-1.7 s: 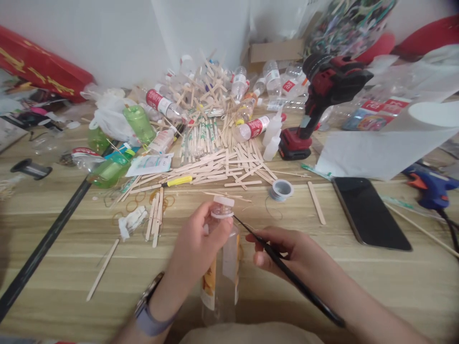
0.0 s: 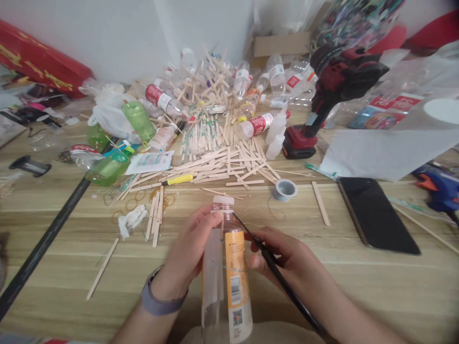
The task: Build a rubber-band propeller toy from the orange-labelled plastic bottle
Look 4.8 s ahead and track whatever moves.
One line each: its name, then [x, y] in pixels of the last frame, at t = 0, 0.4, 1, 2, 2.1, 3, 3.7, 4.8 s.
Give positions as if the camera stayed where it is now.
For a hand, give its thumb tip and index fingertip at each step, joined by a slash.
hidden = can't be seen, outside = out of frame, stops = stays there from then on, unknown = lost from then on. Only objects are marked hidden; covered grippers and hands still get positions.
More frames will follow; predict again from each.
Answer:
orange-labelled plastic bottle: [225, 283] [228, 285] [221, 283] [234, 283] [235, 283] [244, 290] [235, 282] [220, 284]
black scissors: [270, 257] [270, 262] [289, 241] [271, 252] [270, 254] [275, 264] [281, 257] [271, 240]
stick propeller with white cap and skewer: [224, 199] [224, 200] [224, 204] [224, 200] [224, 201] [235, 211] [228, 208] [221, 203]
white plastic bottle-neck ring: [222, 211] [223, 213] [223, 217] [225, 214] [224, 217] [236, 237] [230, 231] [222, 214]
left hand: [224, 210]/[234, 210] [226, 213]/[235, 216] [228, 217]/[234, 217] [235, 213]/[241, 215] [234, 216]/[239, 216] [245, 240]/[244, 229] [239, 234]/[238, 224] [224, 213]/[236, 219]
right hand: [243, 254]/[240, 252] [243, 253]/[237, 252] [253, 246]/[271, 255] [241, 256]/[241, 240] [243, 259]/[240, 242] [263, 288]/[252, 253] [247, 268]/[257, 259] [255, 244]/[250, 229]

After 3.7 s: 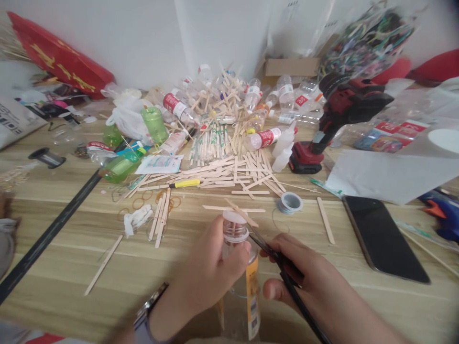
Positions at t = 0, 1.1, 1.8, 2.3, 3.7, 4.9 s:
orange-labelled plastic bottle: [239, 290] [223, 290] [228, 301] [231, 306] [226, 301] [218, 300]
black scissors: [285, 269] [276, 251] [284, 258] [289, 268] [281, 262] [281, 261]
stick propeller with white cap and skewer: [235, 215] [228, 209] [236, 215] [237, 219] [243, 220] [243, 219]
white plastic bottle-neck ring: [236, 238] [228, 220] [234, 228] [235, 231] [242, 233] [240, 232]
left hand: [246, 241]/[244, 232] [231, 219]/[242, 226] [241, 230]/[249, 231] [243, 232]/[250, 238] [241, 232]/[256, 238] [235, 224]/[250, 236]
right hand: [251, 276]/[261, 268] [259, 254]/[255, 239] [264, 261]/[263, 246] [263, 270]/[262, 261] [261, 262]/[257, 248] [259, 270]/[260, 245]

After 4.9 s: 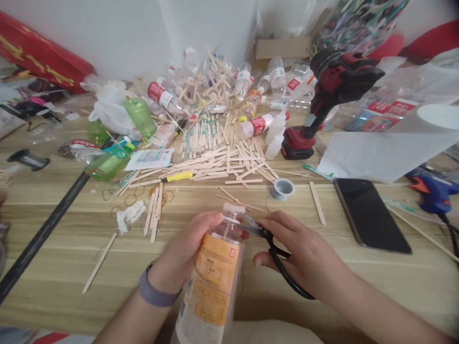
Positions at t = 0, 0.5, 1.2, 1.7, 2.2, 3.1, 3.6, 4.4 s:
orange-labelled plastic bottle: [212, 287] [213, 288] [213, 290] [214, 292] [217, 297] [220, 301] [210, 288] [236, 296]
black scissors: [273, 245] [276, 248] [278, 253] [278, 259] [284, 264] [290, 271] [277, 259] [277, 264]
stick propeller with white cap and skewer: [235, 207] [235, 209] [234, 208] [235, 210] [236, 215] [239, 210] [243, 201] [235, 206]
white plastic bottle-neck ring: [232, 221] [234, 224] [235, 226] [236, 227] [239, 232] [236, 232] [234, 223] [237, 231]
left hand: [227, 213]/[242, 224] [230, 219]/[244, 228] [231, 219]/[245, 231] [232, 220]/[245, 234] [238, 224]/[246, 240] [245, 236]/[238, 230] [232, 219]/[240, 224] [237, 231]/[242, 231]
right hand: [252, 256]/[253, 232] [254, 258]/[249, 233] [252, 272]/[254, 238] [252, 266]/[253, 247] [259, 264]/[261, 261] [260, 272]/[276, 281] [250, 263]/[252, 243] [253, 271]/[263, 271]

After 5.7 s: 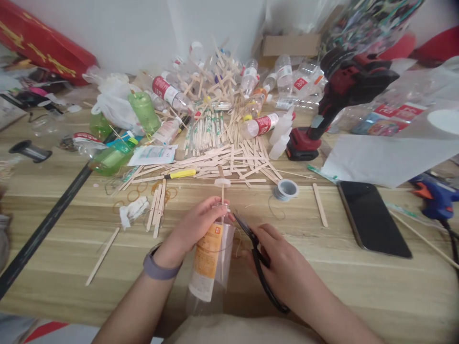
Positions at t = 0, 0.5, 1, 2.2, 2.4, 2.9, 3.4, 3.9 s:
orange-labelled plastic bottle: [211, 259] [193, 279] [189, 285] [193, 281] [192, 283] [201, 278] [211, 279] [217, 281]
black scissors: [258, 251] [262, 241] [267, 215] [266, 262] [263, 263] [251, 259] [254, 260] [255, 261]
stick propeller with white cap and skewer: [223, 182] [239, 199] [260, 193] [249, 185] stops
white plastic bottle-neck ring: [226, 211] [229, 227] [224, 231] [223, 222] [221, 222] [218, 213] [221, 213] [222, 215]
left hand: [228, 205]/[230, 206] [234, 222]/[238, 224] [226, 227]/[233, 226] [227, 220]/[233, 220] [220, 216]/[230, 212] [223, 215]/[226, 213] [233, 235]/[232, 218] [235, 240]/[235, 223]
right hand: [251, 248]/[242, 238] [252, 237]/[237, 224] [259, 213]/[249, 195] [252, 256]/[229, 243] [250, 257]/[231, 245] [243, 251]/[231, 231] [252, 252]/[237, 226] [256, 253]/[238, 228]

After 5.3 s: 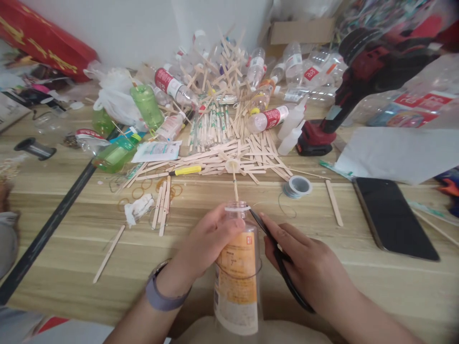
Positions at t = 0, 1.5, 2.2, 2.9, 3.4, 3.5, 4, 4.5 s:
black scissors: [278, 251] [286, 258] [291, 261] [286, 256] [296, 256] [302, 254] [279, 249] [286, 244]
left hand: [245, 220]/[250, 213] [241, 211]/[251, 221] [242, 210]/[249, 223] [243, 212]/[252, 221] [245, 209]/[249, 225] [244, 210]/[247, 227] [237, 207]/[246, 221] [227, 202]/[240, 210]
right hand: [274, 243]/[255, 215] [281, 247]/[263, 223] [290, 251]/[268, 226] [284, 248]/[270, 224] [287, 239]/[265, 222] [286, 239]/[268, 239] [279, 240]/[265, 219] [273, 237]/[259, 217]

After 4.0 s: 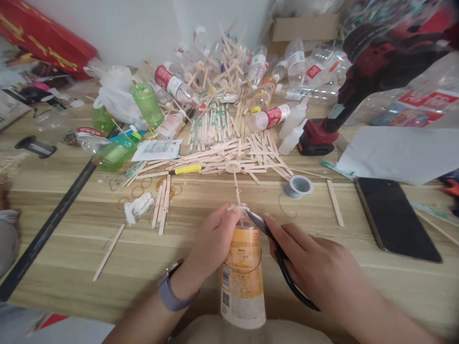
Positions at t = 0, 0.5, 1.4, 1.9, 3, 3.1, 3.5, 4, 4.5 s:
orange-labelled plastic bottle: [242, 273] [232, 268] [196, 285] [198, 291] [201, 287] [201, 288] [202, 289] [201, 287] [198, 297]
black scissors: [278, 249] [286, 244] [298, 255] stops
white plastic bottle-neck ring: [240, 208] [234, 202] [236, 232] [242, 246] [259, 248] [257, 244] [247, 252] [245, 250] [259, 239]
left hand: [236, 207]/[245, 221] [226, 202]/[239, 210] [234, 233]/[243, 205] [240, 251]/[252, 229] [243, 253]/[259, 234] [244, 255]/[259, 233] [247, 262]/[266, 234] [243, 253]/[248, 243] [244, 270]/[254, 262]
right hand: [279, 241]/[265, 219] [273, 237]/[259, 216] [241, 247]/[218, 230] [250, 266]/[234, 243] [256, 267]/[237, 249] [252, 273]/[238, 250] [251, 281]/[241, 251] [252, 271]/[239, 246] [262, 259]/[244, 256]

